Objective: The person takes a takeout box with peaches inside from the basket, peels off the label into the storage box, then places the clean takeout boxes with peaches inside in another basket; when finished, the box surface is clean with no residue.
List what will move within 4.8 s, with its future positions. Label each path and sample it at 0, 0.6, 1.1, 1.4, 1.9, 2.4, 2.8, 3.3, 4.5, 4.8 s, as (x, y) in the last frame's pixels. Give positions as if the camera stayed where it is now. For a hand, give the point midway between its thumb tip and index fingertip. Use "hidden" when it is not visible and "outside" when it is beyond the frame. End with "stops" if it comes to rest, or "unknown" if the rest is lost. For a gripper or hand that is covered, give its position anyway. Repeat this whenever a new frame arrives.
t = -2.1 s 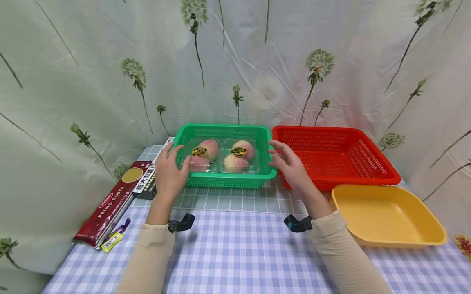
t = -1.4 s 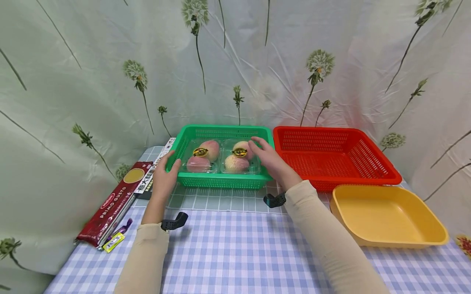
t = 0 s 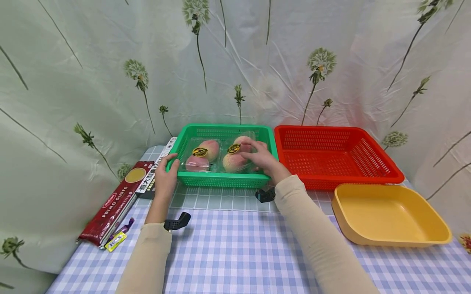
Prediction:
clear plastic box of peaches: (238, 154) (241, 154) (242, 154) (246, 148) (262, 146) (270, 171) (269, 196) (262, 215) (267, 211) (267, 211)
round black and gold label: (235, 149) (236, 150) (238, 149) (242, 140) (264, 137) (275, 162) (273, 189) (261, 210) (272, 202) (271, 201)
left hand: (173, 157) (173, 157) (173, 157) (173, 157) (170, 159) (175, 152) (194, 150) (237, 177) (256, 208) (257, 206)
right hand: (240, 147) (246, 147) (248, 141) (256, 134) (282, 133) (295, 155) (287, 174) (274, 192) (273, 192) (269, 195)

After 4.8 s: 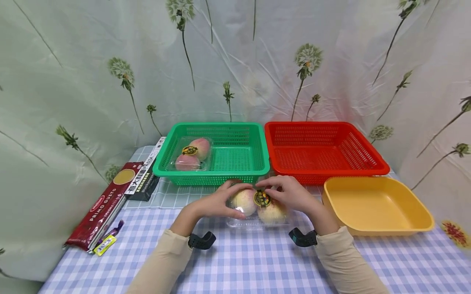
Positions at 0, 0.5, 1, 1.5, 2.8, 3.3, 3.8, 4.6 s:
round black and gold label: (262, 198) (262, 198) (263, 197) (290, 178) (338, 197) stops
left hand: (248, 204) (248, 203) (247, 203) (247, 203) (246, 203) (243, 198) (240, 194) (243, 186)
right hand: (259, 192) (258, 193) (260, 189) (287, 174) (338, 194) (343, 188) (370, 162) (370, 165)

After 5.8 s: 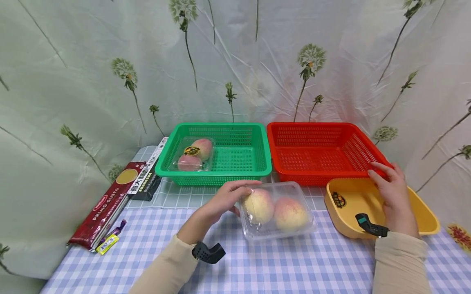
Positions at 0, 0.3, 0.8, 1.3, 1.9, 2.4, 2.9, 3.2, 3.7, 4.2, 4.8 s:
clear plastic box of peaches: (275, 210) (287, 195) (299, 151) (311, 148) (308, 155) (311, 155) (324, 156) stops
left hand: (254, 188) (254, 175) (270, 143) (292, 137) (296, 146) (299, 155) (309, 162) (312, 156) (315, 168) (281, 172) (226, 156)

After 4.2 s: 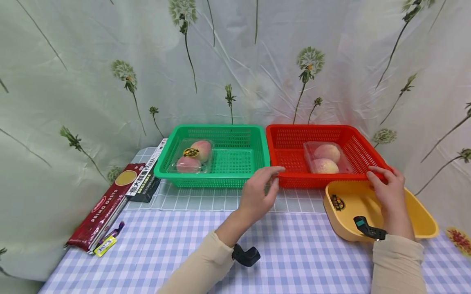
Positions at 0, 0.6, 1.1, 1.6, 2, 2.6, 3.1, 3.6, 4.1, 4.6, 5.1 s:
clear plastic box of peaches: (194, 157) (194, 157) (194, 157) (194, 157) (194, 157) (194, 157) (194, 157) (193, 156) (197, 156) (204, 155) (212, 153)
round black and gold label: (191, 152) (191, 152) (191, 152) (191, 152) (191, 152) (191, 152) (191, 152) (190, 152) (194, 153) (199, 153) (205, 153)
left hand: (279, 174) (225, 158) (183, 149) (163, 154) (159, 157) stops
right hand: (368, 169) (374, 167) (390, 154) (333, 144) (279, 144) (235, 152) (214, 157) (205, 156) (208, 154) (209, 153) (217, 147)

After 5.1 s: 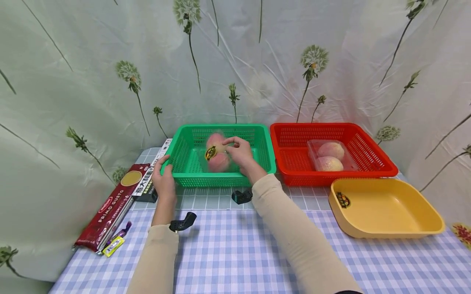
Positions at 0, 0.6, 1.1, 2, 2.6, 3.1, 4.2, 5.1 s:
clear plastic box of peaches: (217, 152) (220, 139) (231, 150) (264, 195) (269, 210) (266, 212) (267, 209) (267, 209)
round black and gold label: (210, 153) (219, 132) (236, 145) (271, 190) (272, 208) (272, 207) (273, 202) (272, 203)
left hand: (165, 161) (164, 161) (159, 156) (203, 150) (235, 171) (250, 193) (253, 204) (254, 203)
right hand: (223, 146) (240, 131) (258, 139) (283, 172) (281, 185) (277, 188) (281, 187) (268, 197)

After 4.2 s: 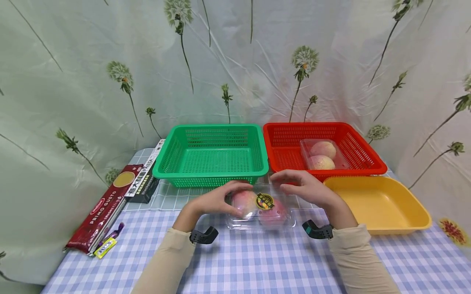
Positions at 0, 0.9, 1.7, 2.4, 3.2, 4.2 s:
round black and gold label: (265, 201) (264, 201) (265, 202) (265, 202) (280, 195) (330, 176)
right hand: (273, 186) (261, 196) (258, 197) (259, 196) (270, 188) (330, 173)

